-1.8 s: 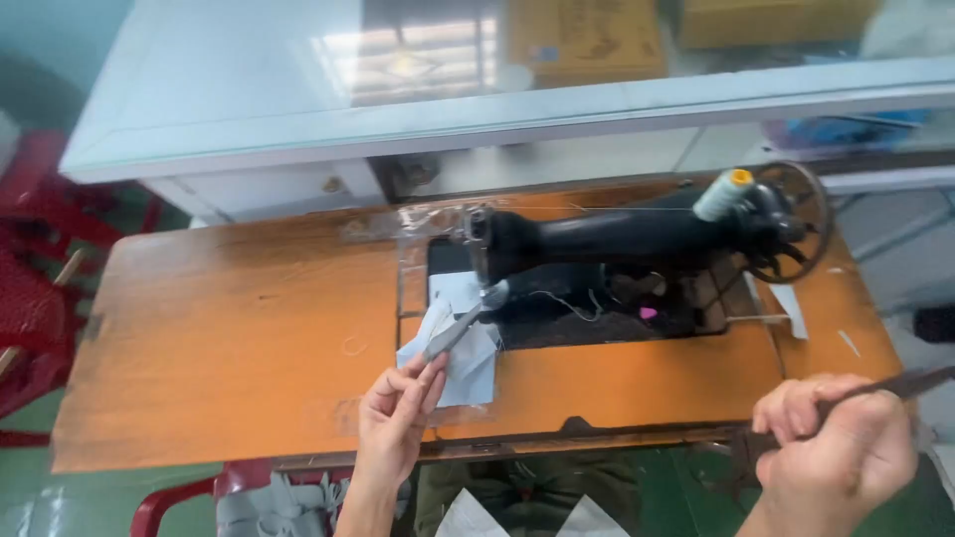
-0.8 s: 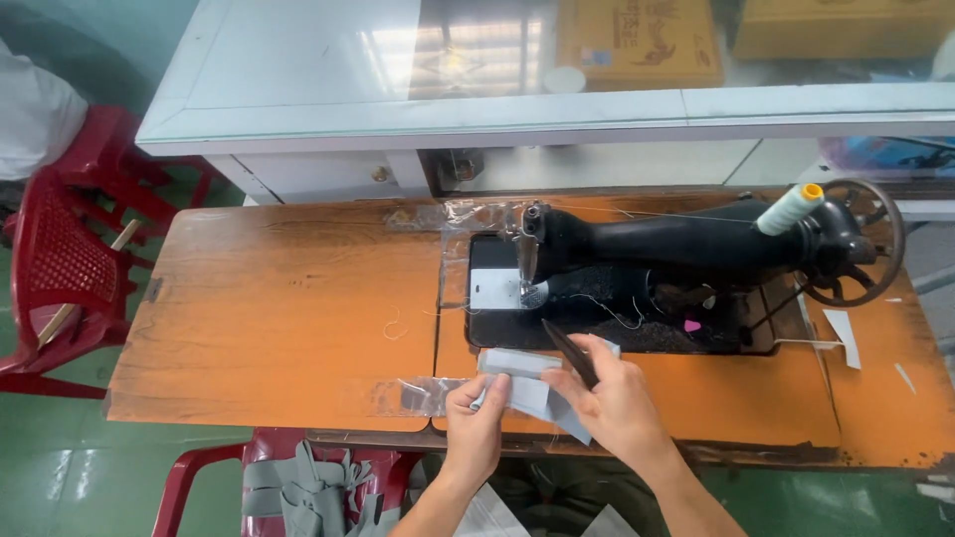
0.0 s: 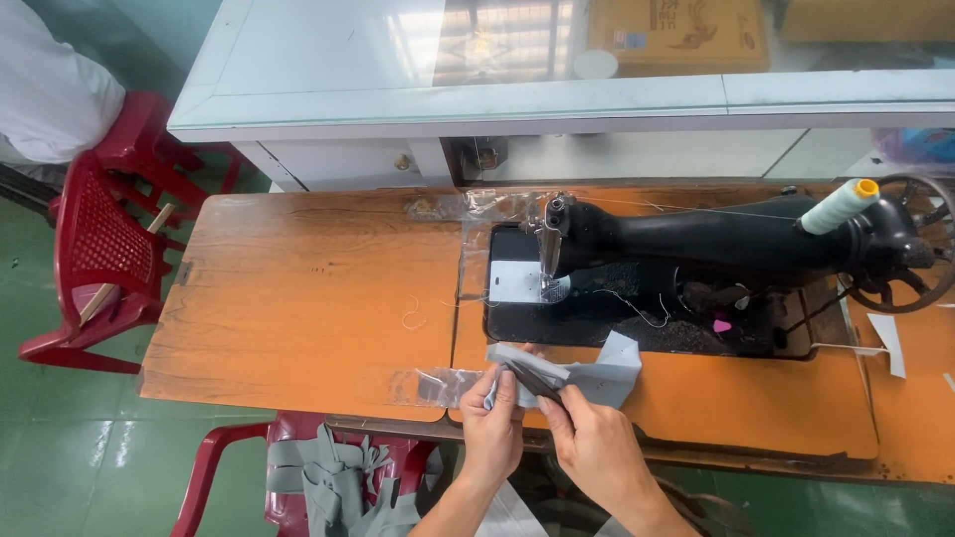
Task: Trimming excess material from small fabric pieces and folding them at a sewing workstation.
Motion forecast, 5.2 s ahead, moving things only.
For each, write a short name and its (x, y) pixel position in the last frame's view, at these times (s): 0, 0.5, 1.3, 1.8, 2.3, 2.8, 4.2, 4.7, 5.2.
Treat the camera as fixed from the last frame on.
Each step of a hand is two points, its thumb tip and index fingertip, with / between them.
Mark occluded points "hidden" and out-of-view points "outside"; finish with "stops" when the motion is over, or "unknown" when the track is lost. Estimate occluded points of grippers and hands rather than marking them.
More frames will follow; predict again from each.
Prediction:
light blue fabric piece: (570, 376) (570, 373) (567, 372) (567, 373) (567, 373) (564, 372) (555, 371) (600, 384) (611, 399)
large dark metal scissors: (545, 389) (541, 387) (535, 386) (532, 387) (532, 387) (533, 388) (548, 387) outside (891, 362)
left hand: (510, 374)/(529, 351) (511, 379)/(522, 359) (502, 378)/(514, 349) (501, 381)/(511, 356) (502, 381)/(510, 353) (499, 380)/(510, 352) (488, 380)/(498, 363) (556, 362)/(560, 369) (596, 372)/(598, 375)
right hand: (545, 407)/(556, 408) (542, 404)/(556, 416) (535, 406)/(549, 418) (532, 403)/(543, 417) (532, 403)/(547, 418) (534, 405)/(547, 418) (546, 402)/(566, 422) outside (881, 281)/(873, 294)

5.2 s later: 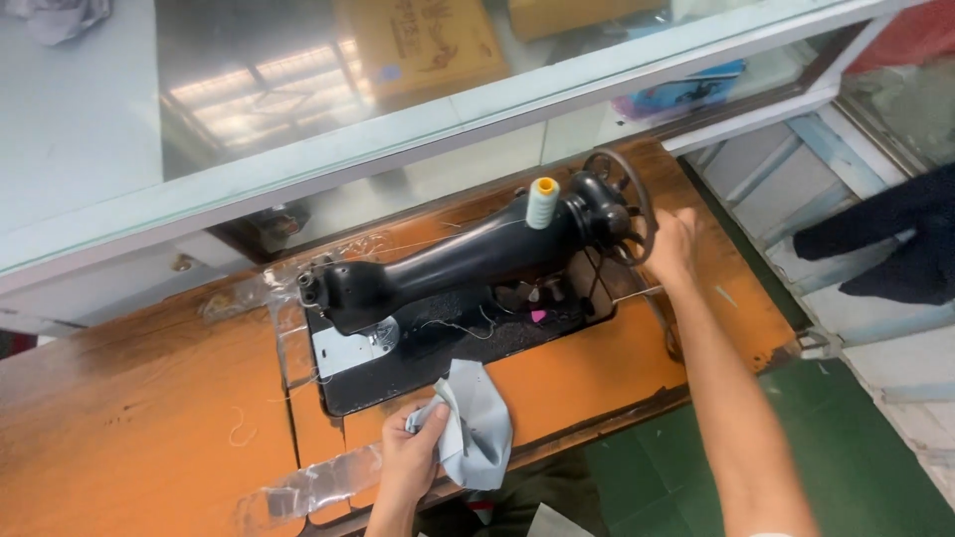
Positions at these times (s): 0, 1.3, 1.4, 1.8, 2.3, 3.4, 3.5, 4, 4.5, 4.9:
light blue fabric piece: (469, 425) (475, 452) (466, 440) (473, 440) (446, 449) (429, 534) (429, 531) (427, 526) (420, 528) (431, 530)
left hand: (446, 406)/(451, 406) (364, 451)/(373, 430) (378, 405)/(372, 368) (356, 400)/(370, 358) (137, 441)/(118, 422) (433, 530)/(441, 509) (434, 530)/(441, 505) (436, 521)/(440, 522) (429, 516)/(413, 503) (423, 517)/(419, 511)
right hand: (644, 228)/(644, 240) (507, 399)/(501, 387) (482, 391)/(485, 391) (494, 390)/(501, 392) (460, 400)/(465, 398) (442, 527)/(430, 460) (449, 521)/(435, 461) (443, 519)/(434, 500) (441, 513)/(440, 511) (439, 513)/(440, 505)

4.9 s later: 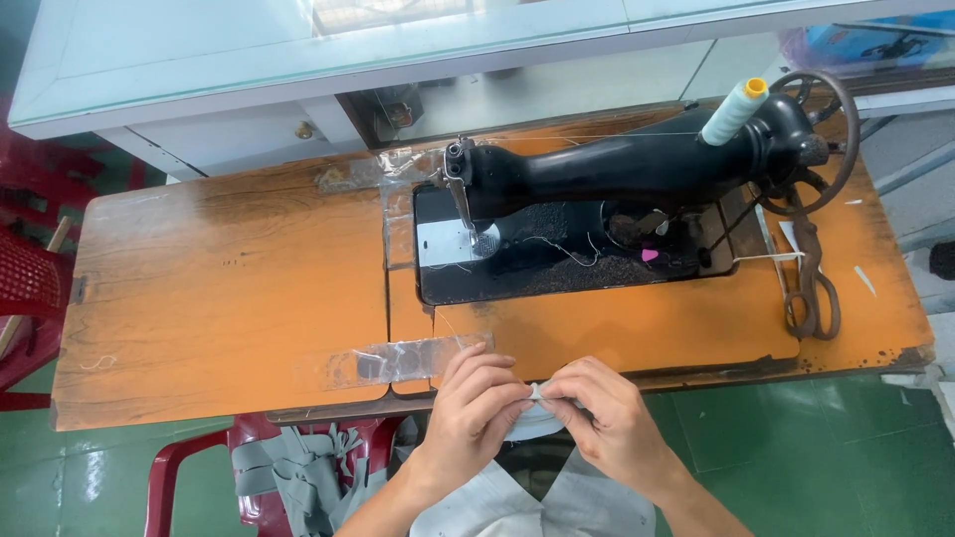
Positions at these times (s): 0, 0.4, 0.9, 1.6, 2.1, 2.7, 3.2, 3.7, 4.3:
light blue fabric piece: (534, 413) (531, 412) (531, 408) (529, 423) (495, 425) (338, 323) (369, 299) (369, 259) (379, 268)
left hand: (530, 400)/(526, 394) (526, 393)/(523, 389) (527, 393)/(521, 391) (532, 404)/(535, 386) (485, 394)/(489, 396) (423, 299)/(416, 304) (461, 283)/(444, 289) (463, 270)/(445, 258) (466, 332)/(460, 285)
right hand: (543, 402)/(546, 395) (542, 405)/(542, 381) (550, 389)/(550, 387) (552, 391)/(552, 393) (514, 393)/(522, 402) (429, 335)/(443, 356) (475, 332)/(466, 302) (481, 329)/(479, 304) (474, 312)/(470, 296)

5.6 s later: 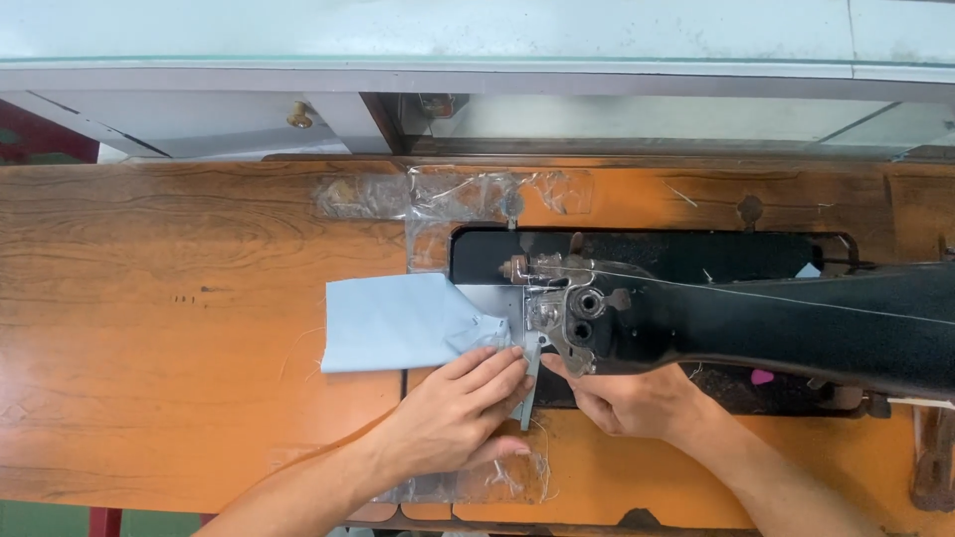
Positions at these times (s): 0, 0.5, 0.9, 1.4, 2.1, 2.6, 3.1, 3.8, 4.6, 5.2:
light blue fabric piece: (425, 325) (423, 323) (422, 323) (420, 326) (420, 319) (415, 310) (413, 305) (414, 305) (413, 309) (423, 309)
left hand: (531, 454)/(526, 381) (528, 450)/(526, 378) (530, 450)/(526, 382) (526, 453)/(532, 374) (528, 444)/(531, 360) (534, 426)/(528, 351) (530, 421)/(524, 349) (531, 419)/(525, 348) (531, 425)/(525, 353) (528, 415)/(525, 356)
right hand: (580, 373)/(548, 358) (570, 386)/(543, 355) (572, 374)/(540, 350) (567, 383)/(541, 349) (580, 366)/(539, 329) (574, 349)/(538, 323) (588, 327)/(571, 317) (556, 339)/(548, 336) (594, 274)/(601, 287) (538, 408)/(540, 381)

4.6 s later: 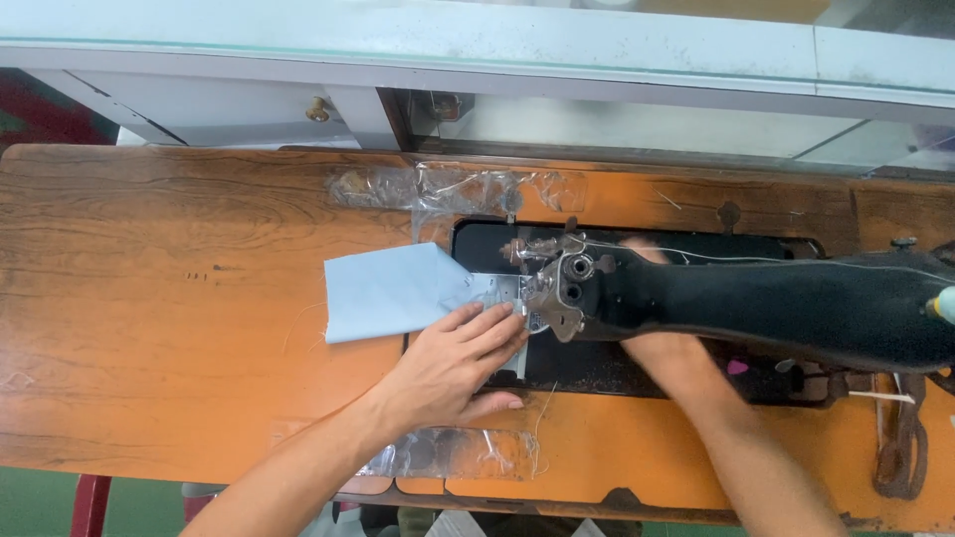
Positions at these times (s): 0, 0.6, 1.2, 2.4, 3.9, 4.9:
left hand: (526, 405)/(523, 340) (524, 397)/(523, 342) (526, 394)/(525, 346) (529, 403)/(528, 350) (534, 397)/(530, 340) (530, 384)/(525, 341)
right hand: (589, 271)/(595, 284) (534, 391)/(536, 368) (530, 416)/(523, 375) (539, 392)/(538, 378) (534, 289)/(534, 211) (552, 370)/(533, 353)

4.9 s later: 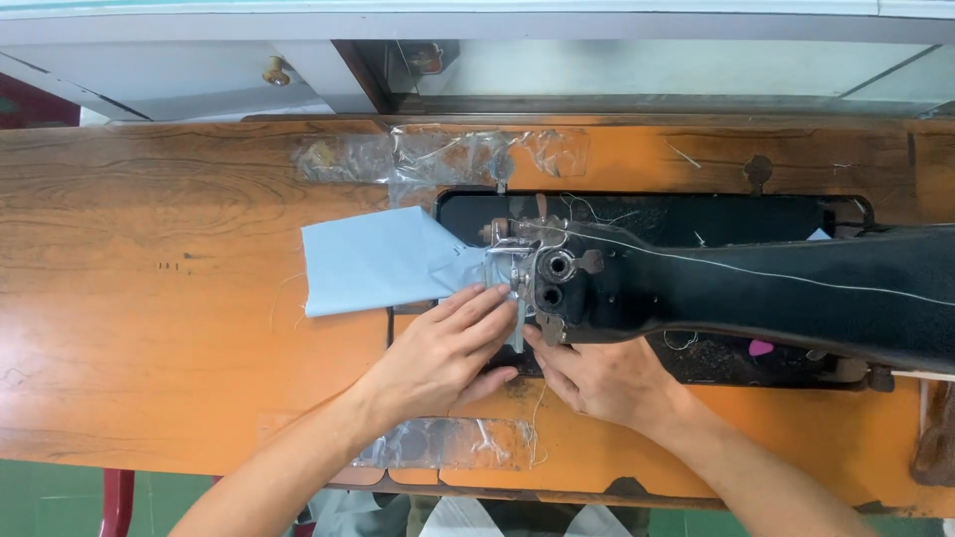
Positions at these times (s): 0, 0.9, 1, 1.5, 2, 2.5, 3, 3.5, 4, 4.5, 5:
light blue fabric piece: (410, 265) (411, 263) (411, 263) (410, 262) (404, 246) (406, 229) (402, 222) (413, 221) (495, 402) (505, 435) (513, 455)
left hand: (520, 368)/(514, 321) (516, 373)/(523, 322) (517, 379)/(522, 328) (517, 388)/(521, 336) (518, 363)/(522, 311) (517, 350)/(513, 307) (508, 350)/(512, 308) (447, 264)/(429, 209) outside/(583, 484) (757, 515)/(761, 430) (522, 481)/(524, 458)
right hand: (543, 353)/(523, 335) (534, 377)/(519, 354) (533, 381)/(526, 359) (538, 233)/(531, 156) (512, 262)/(531, 152) (525, 221)/(527, 160) (530, 214)/(534, 160) (613, 132)/(540, 110) (607, 229)/(620, 190) outside outside

